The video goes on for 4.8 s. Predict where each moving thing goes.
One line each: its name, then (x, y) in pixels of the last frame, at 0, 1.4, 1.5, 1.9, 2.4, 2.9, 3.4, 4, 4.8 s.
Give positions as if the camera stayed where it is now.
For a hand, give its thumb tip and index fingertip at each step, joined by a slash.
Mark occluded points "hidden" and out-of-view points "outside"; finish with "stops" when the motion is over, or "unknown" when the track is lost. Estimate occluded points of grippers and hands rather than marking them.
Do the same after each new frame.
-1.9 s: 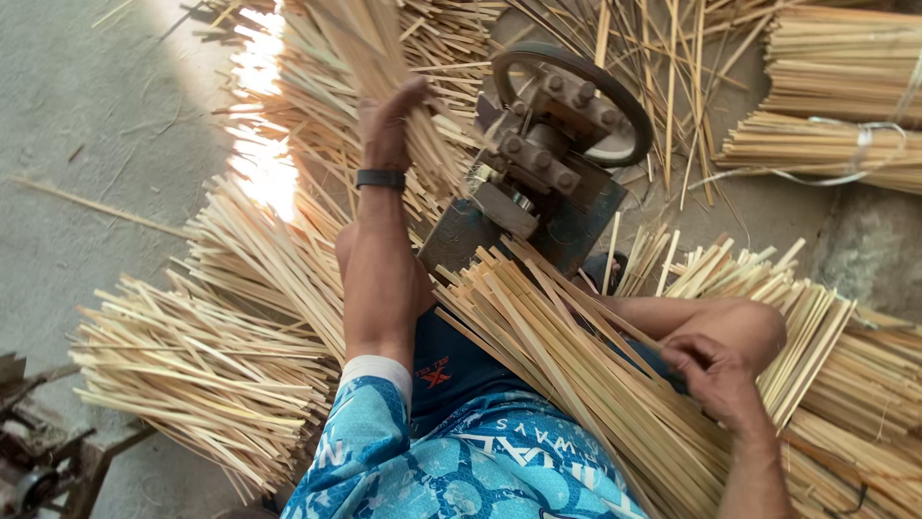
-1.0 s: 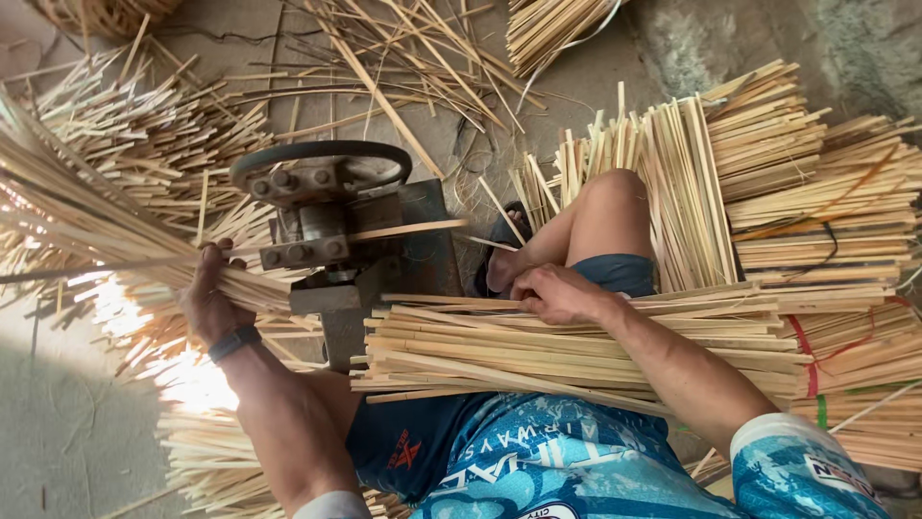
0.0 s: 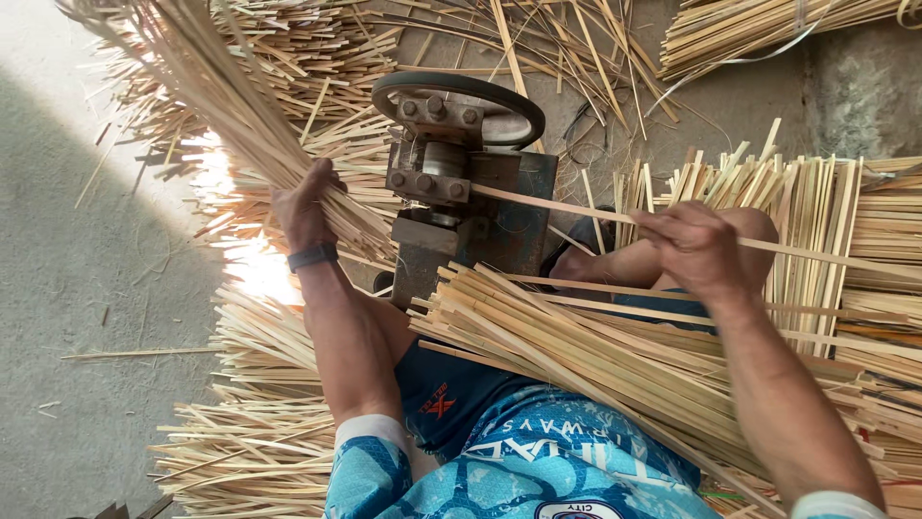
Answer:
bunch of split bamboo strips: (248, 123) (257, 134) (262, 135) (225, 127) (227, 129) (276, 123) (229, 117) (730, 64) (852, 81)
single bamboo strip: hidden (366, 164) (298, 148) hidden hidden hidden hidden hidden hidden
single bamboo strip: hidden hidden hidden (739, 298) (714, 226) (490, 186) (129, 120) hidden hidden
left hand: (323, 163)/(312, 163) (315, 164)/(296, 147) (321, 161)/(311, 145) (283, 160)/(283, 150) (299, 167)/(292, 153) (341, 161)/(328, 150) (285, 145)/(267, 134) (641, 171)/(660, 63) (611, 331)/(597, 281)
right hand: (632, 223)/(630, 215) (617, 314)/(619, 302) (626, 317)/(625, 308) (653, 292)/(651, 270) (724, 227)/(720, 232) (609, 218)/(613, 200) (556, 224)/(554, 210) (742, 72)/(724, 41) (757, 89)/(783, 92)

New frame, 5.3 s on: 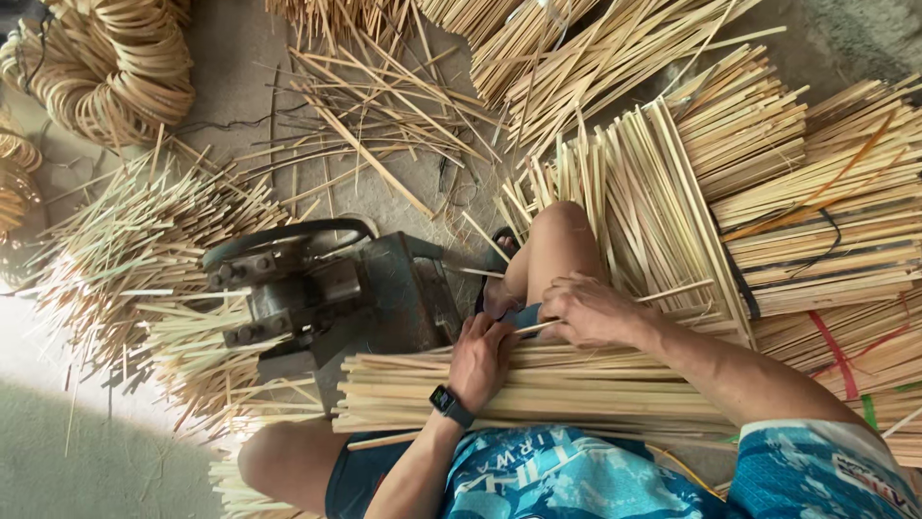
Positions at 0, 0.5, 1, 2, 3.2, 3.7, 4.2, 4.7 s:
large bundle of flat bamboo strips: (555, 389) (555, 389) (555, 389) (556, 334) (537, 352) stops
bunch of split bamboo strips: hidden hidden hidden hidden (141, 340) (150, 349) (165, 332) (167, 328)
single bamboo strip: (612, 306) (560, 233) (421, 280) (155, 334) hidden hidden hidden hidden
single bamboo strip: hidden hidden hidden hidden hidden (556, 229) (535, 241) (214, 323)
left hand: (512, 336)/(512, 325) (404, 389)/(394, 382) (222, 329)/(224, 323) (194, 319)/(196, 302) (187, 319)/(212, 303) (156, 354)/(187, 323) (197, 321)/(212, 306) (179, 327)/(209, 312)
right hand: (544, 344)/(541, 323) (579, 235)/(590, 224) (515, 293)/(512, 282) (524, 319)/(514, 266) (533, 267)/(531, 251) (603, 217)/(610, 218) (533, 237)/(540, 239) (537, 269)/(537, 260)

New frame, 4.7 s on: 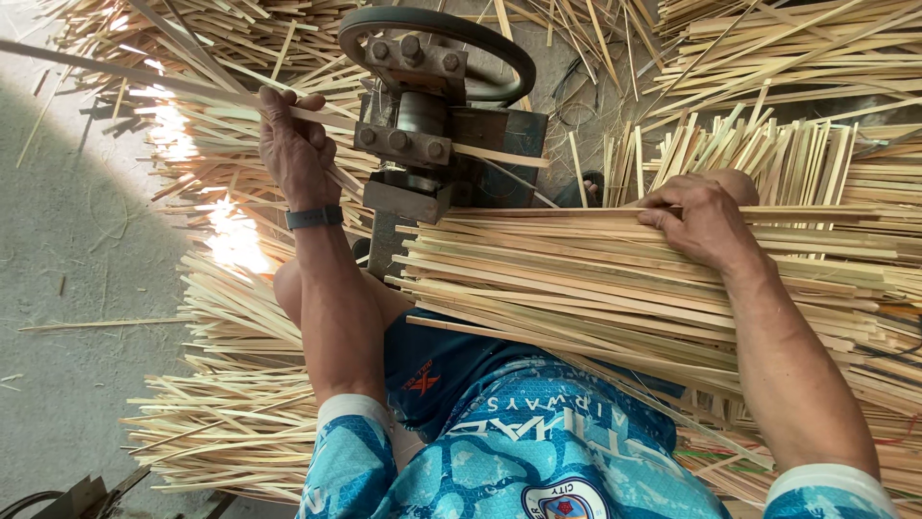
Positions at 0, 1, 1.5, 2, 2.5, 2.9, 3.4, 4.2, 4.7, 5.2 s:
bunch of split bamboo strips: (245, 89) (233, 77) (197, 90) (228, 73) (170, 89) (191, 85) (214, 83) (136, 101) (245, 80) (161, 104)
single bamboo strip: hidden hidden (635, 185) (230, 98) hidden hidden hidden hidden hidden hidden
single bamboo strip: hidden hidden hidden hidden (678, 226) (672, 204) (581, 172) hidden hidden hidden
single bamboo strip: hidden hidden hidden hidden hidden hidden hidden (646, 186) (208, 88) hidden
left hand: (261, 94)/(292, 97) (273, 94)/(294, 107) (227, 104)/(259, 104) (273, 96)/(293, 107) (219, 114)/(249, 107) (232, 108)/(259, 108) (266, 103)/(276, 106) (199, 119)/(234, 122) (275, 87)/(289, 99) (206, 117)/(234, 114)
right hand: (639, 215)/(643, 205) (656, 214)/(659, 205) (641, 190)/(640, 184) (650, 225)/(655, 215) (715, 231)/(714, 219) (721, 225)/(725, 214) (646, 209)/(656, 178) (646, 187)/(641, 180) (666, 214)/(669, 199) (740, 201)/(742, 198)

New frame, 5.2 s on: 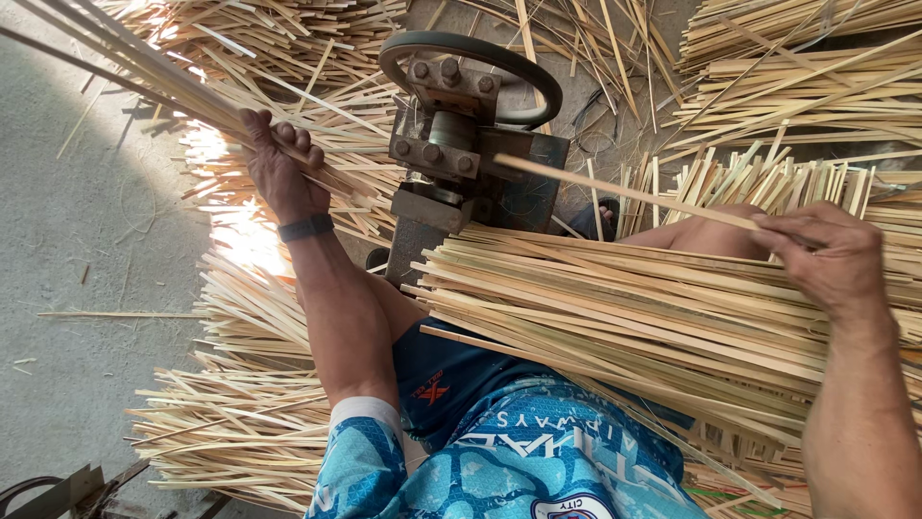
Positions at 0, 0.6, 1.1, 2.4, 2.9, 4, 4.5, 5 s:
bunch of split bamboo strips: (202, 104) (268, 91) (3, 198) (229, 97) (283, 87) (282, 103) (243, 114) (281, 97)
single bamboo strip: (706, 213) (290, 106) hidden hidden hidden hidden hidden hidden
single bamboo strip: hidden hidden (709, 224) (690, 201) (302, 107) hidden hidden hidden
single bamboo strip: hidden hidden hidden hidden hidden hidden (690, 202) (330, 113)
left hand: (243, 119)/(268, 117) (305, 96)/(306, 103) (33, 167)/(49, 190) (266, 114)/(279, 113) (322, 96)/(321, 94) (310, 102)/(315, 107) (275, 110)/(279, 107) (317, 100)/(314, 94)
right hand: (756, 232)/(759, 228) (673, 251)/(675, 243) (737, 234)/(741, 230) (721, 211)/(727, 203) (651, 249)/(656, 246) (663, 247)/(662, 243) (731, 215)/(736, 214) (659, 249)/(663, 240)

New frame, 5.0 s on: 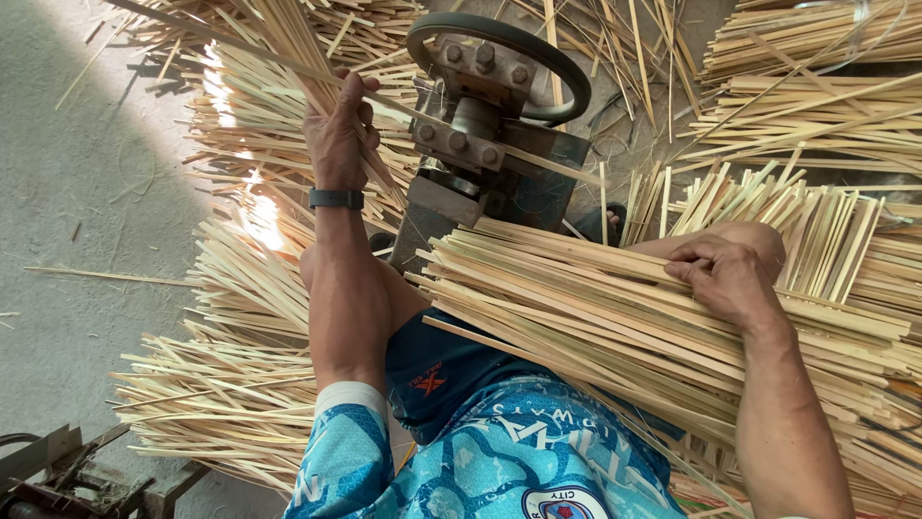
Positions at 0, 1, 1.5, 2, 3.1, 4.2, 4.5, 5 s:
bunch of split bamboo strips: (314, 72) (302, 67) (239, 66) (289, 69) (252, 77) (230, 66) (293, 69) (238, 71)
single bamboo strip: hidden hidden (718, 240) (638, 212) hidden hidden hidden hidden
single bamboo strip: hidden hidden hidden hidden hidden (696, 225) (418, 126) hidden
left hand: (350, 79)/(346, 73) (348, 83)/(344, 81) (282, 84)/(296, 87) (345, 90)/(330, 90) (294, 87)/(303, 97) (293, 85)/(303, 90) (342, 87)/(331, 84) (284, 86)/(293, 89)
right hand: (670, 264)/(674, 255) (680, 271)/(690, 250) (745, 259)/(752, 248) (693, 253)/(707, 233) (771, 250)/(773, 249) (720, 239)/(724, 232) (686, 271)/(700, 264) (710, 233)/(710, 227)

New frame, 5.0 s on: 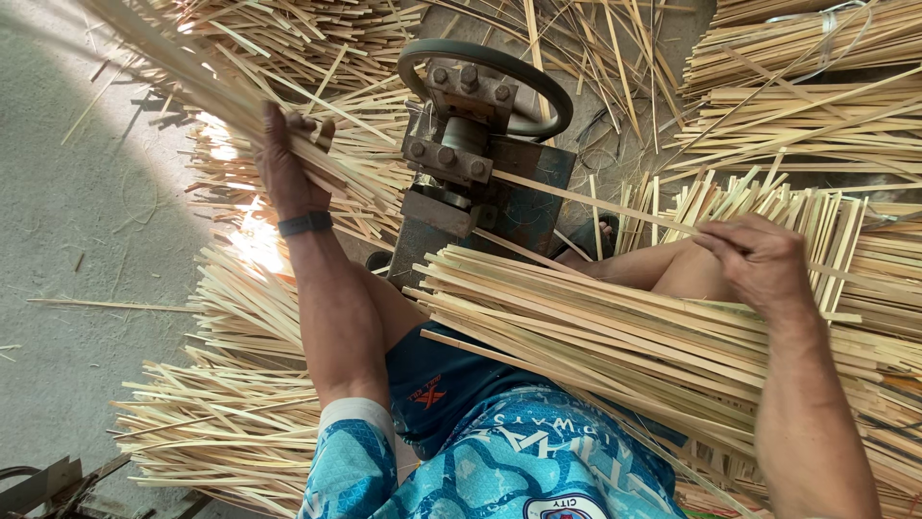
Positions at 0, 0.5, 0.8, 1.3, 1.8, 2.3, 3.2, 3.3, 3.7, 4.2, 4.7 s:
bunch of split bamboo strips: (230, 98) (294, 90) (288, 90) (241, 96) (273, 98) (284, 97) (244, 101) (245, 102) (237, 55) (649, 85) (891, 129)
single bamboo strip: (684, 228) (374, 130) hidden hidden hidden hidden hidden hidden hidden hidden hidden
single bamboo strip: hidden hidden (683, 271) (691, 257) (705, 230) (603, 207) hidden hidden hidden hidden hidden
single bamboo strip: hidden hidden hidden hidden hidden hidden (613, 210) (591, 202) (264, 95) hidden hidden
left hand: (275, 110)/(285, 113) (351, 111)/(346, 109) (330, 107)/(334, 110) (293, 113)/(297, 113) (338, 121)/(316, 111) (348, 122)/(328, 112) (300, 117)/(290, 111) (308, 120)/(292, 113) (309, 104)/(307, 101) (550, 238)/(545, 189) (629, 330)/(637, 273)
right hand: (696, 234)/(696, 228) (643, 304)/(650, 286) (678, 273)/(679, 268) (691, 262)/(695, 251) (728, 244)/(733, 237) (668, 243)/(676, 230) (667, 242)/(677, 224) (668, 243)/(677, 224) (598, 251)/(599, 240) (719, 188)/(714, 96) (918, 93)/(888, 106)

